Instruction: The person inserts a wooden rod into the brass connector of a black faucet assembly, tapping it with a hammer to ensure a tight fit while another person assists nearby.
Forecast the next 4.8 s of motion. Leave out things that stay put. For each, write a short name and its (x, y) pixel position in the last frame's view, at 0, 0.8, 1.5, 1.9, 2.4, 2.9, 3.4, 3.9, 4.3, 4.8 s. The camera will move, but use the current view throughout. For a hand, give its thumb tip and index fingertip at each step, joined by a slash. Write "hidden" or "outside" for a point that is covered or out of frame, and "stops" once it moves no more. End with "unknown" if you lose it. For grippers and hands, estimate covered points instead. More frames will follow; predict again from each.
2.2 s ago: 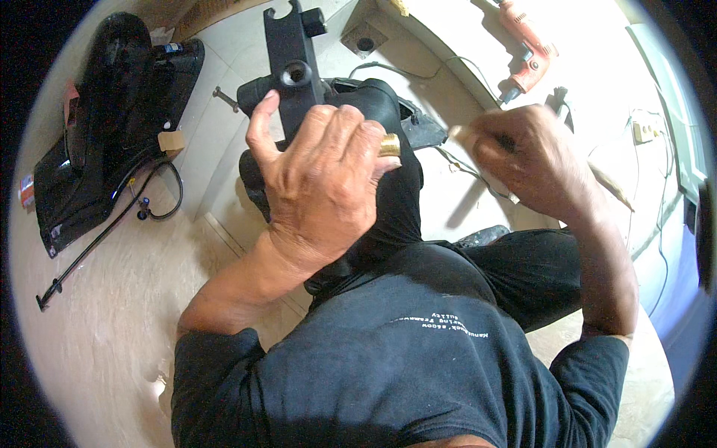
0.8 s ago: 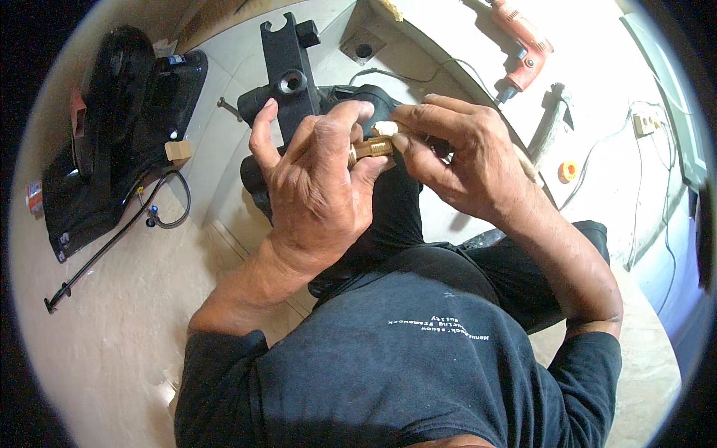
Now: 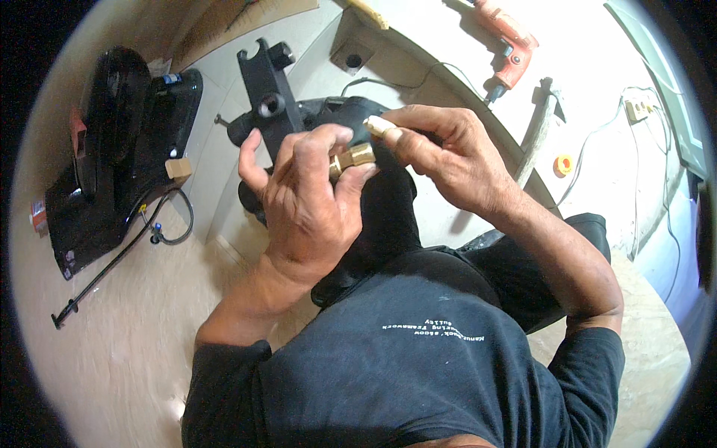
black faucet assembly with brass connector: (282, 132) (283, 134) (283, 128) (282, 127) (282, 125) (277, 127) (283, 128) (291, 113) (273, 117) (278, 114)
whittled wooden rod: (448, 160) (497, 130) (522, 111) (532, 109) (534, 79) hidden hidden hidden hidden hidden
left hand: (364, 166)/(348, 128) (361, 167)/(358, 132) (362, 158)/(359, 139) (360, 158)/(358, 138) (357, 158)/(355, 141) (356, 159)/(350, 140) (363, 160)/(355, 138) (339, 169)/(331, 144) (335, 153)/(323, 139) (341, 145)/(321, 133)
right hand: (395, 130)/(384, 133) (497, 57)/(457, 54) (524, 39)/(506, 54) (539, 32)/(520, 47) (545, 9)/(509, 15) (581, 25)/outside (547, 57)/(537, 32) (571, 78)/(569, 55) (575, 69)/(577, 56) (565, 73)/(564, 62)

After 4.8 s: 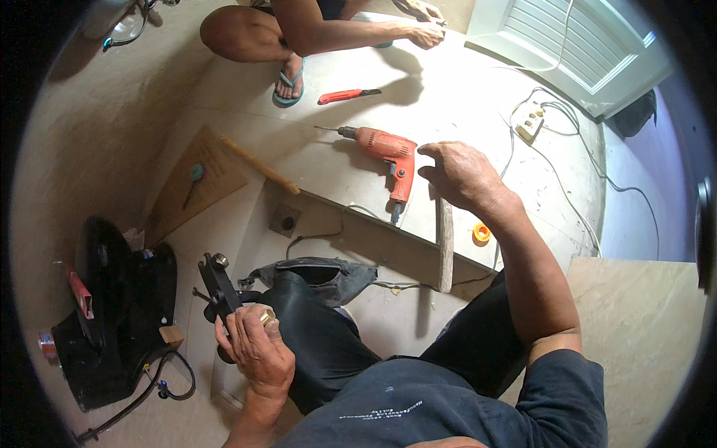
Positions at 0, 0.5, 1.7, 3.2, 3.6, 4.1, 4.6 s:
right hand: (430, 168)/(428, 155) (424, 175)/(420, 159) (437, 165)/(434, 146) (426, 192)/(426, 175) stops

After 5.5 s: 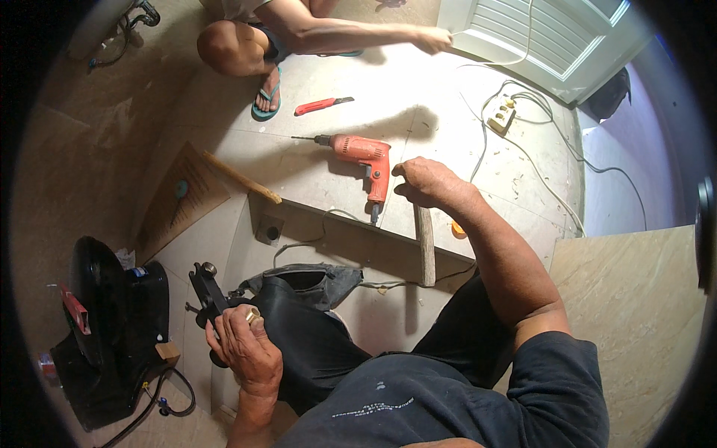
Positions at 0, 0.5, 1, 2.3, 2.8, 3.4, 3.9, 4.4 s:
right hand: (403, 191)/(401, 175) (406, 186)/(407, 185) (404, 187)/(404, 186) (416, 168)/(418, 157) (420, 150)/(427, 148) (422, 144)/(429, 141) (419, 148)/(425, 144) (420, 150)/(427, 149)

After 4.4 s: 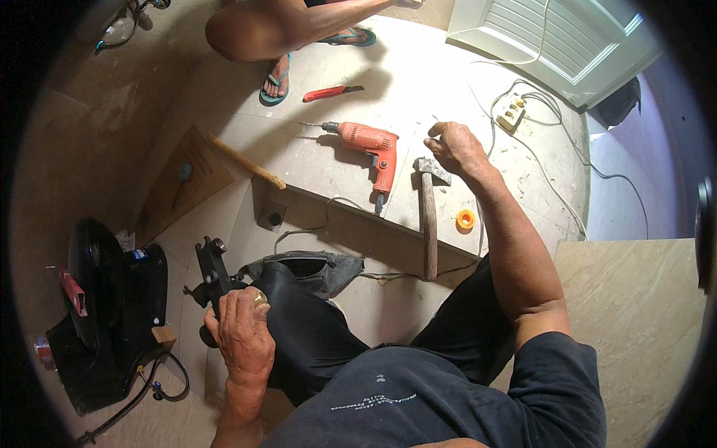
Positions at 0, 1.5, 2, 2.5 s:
right hand: (428, 142)/(436, 142) (427, 133)/(434, 128) stops

